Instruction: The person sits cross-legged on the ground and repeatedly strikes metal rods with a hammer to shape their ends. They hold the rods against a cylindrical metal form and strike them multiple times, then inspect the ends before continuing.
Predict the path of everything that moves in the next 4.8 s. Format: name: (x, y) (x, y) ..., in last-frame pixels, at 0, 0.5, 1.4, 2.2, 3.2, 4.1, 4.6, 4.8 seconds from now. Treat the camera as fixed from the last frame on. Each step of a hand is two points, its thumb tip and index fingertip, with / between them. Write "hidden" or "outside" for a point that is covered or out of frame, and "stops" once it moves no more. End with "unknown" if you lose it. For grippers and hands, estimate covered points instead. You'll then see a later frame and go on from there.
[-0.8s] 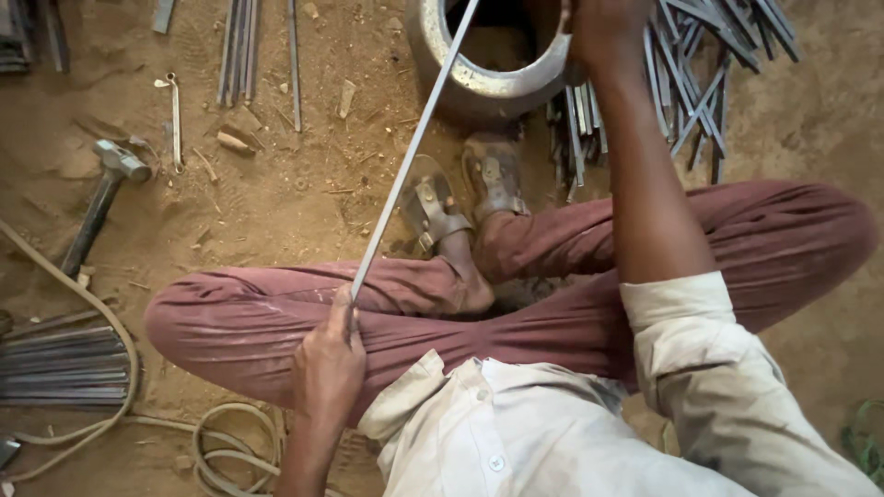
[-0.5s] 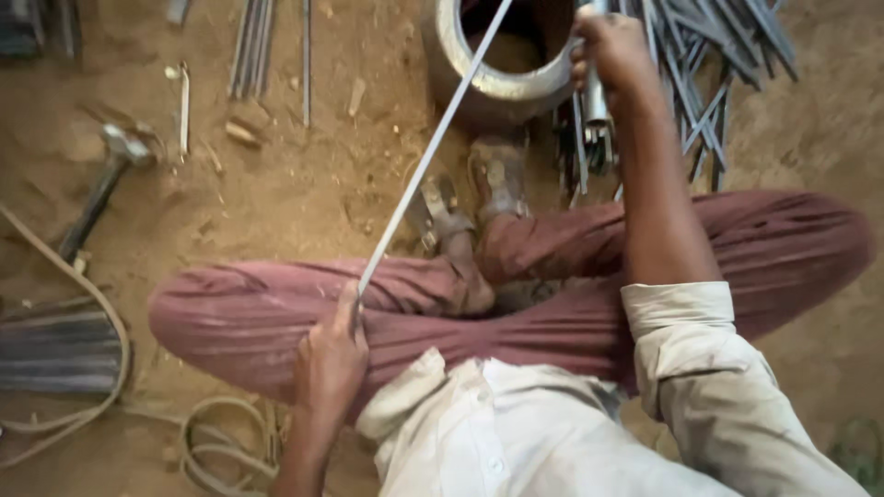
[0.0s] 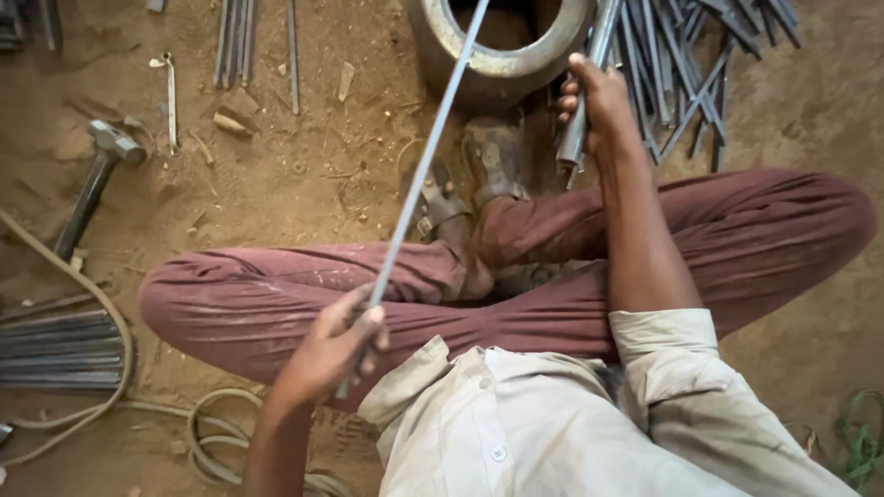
long square metal rod: (428, 155) (496, 144) (543, 129) (489, 111) outside (499, 66) (492, 93) (484, 102)
hammer with silver pipe handle: (597, 58) (591, 65) (583, 68) (580, 66) (803, 12) (611, 13) (616, 27) (614, 34)
left hand: (378, 308)/(387, 285) (482, 267)/(500, 250) (528, 141)/(571, 127) (485, 183)/(483, 182) (383, 37)/outside (447, 198)/(458, 184) (431, 256)/(445, 242) (416, 284)/(426, 273)
right hand: (573, 58)/(577, 67) (570, 58)/(578, 61) (559, 68)/(568, 66) (552, 66)/(564, 66) (771, 9)/(767, 17) (585, 50)/(586, 58) (588, 53)/(591, 60) (599, 39)/(589, 62)

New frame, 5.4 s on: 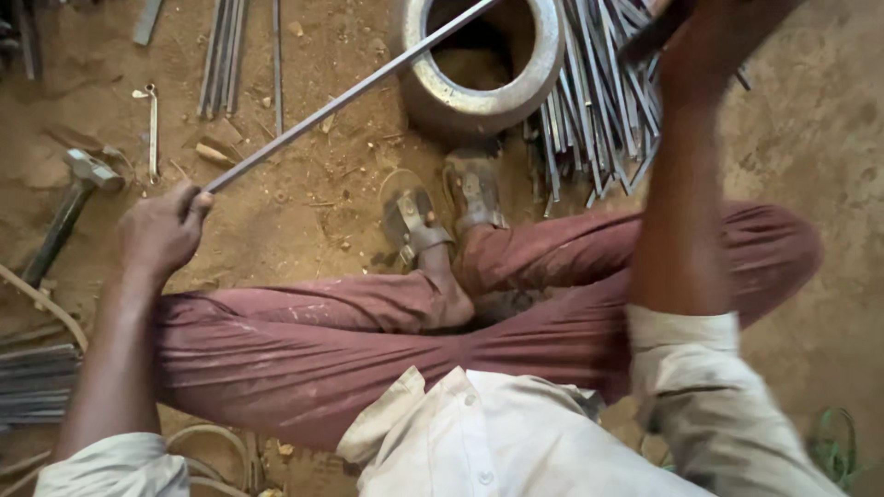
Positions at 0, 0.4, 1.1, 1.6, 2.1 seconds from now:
long square metal rod: (352, 94) (358, 108) (363, 115) (375, 101) (420, 98)
hammer with silver pipe handle: (663, 28) (646, 16) (630, 50) (574, 77) (572, 80)
left hand: (212, 201)/(199, 204) (216, 203)/(205, 226) (224, 205)/(212, 223) (234, 203)/(223, 234) (344, 206)/(347, 212)
right hand: outside/(690, 2) outside outside/(661, 5) (549, 112)/(555, 116) (547, 127)/(556, 128)

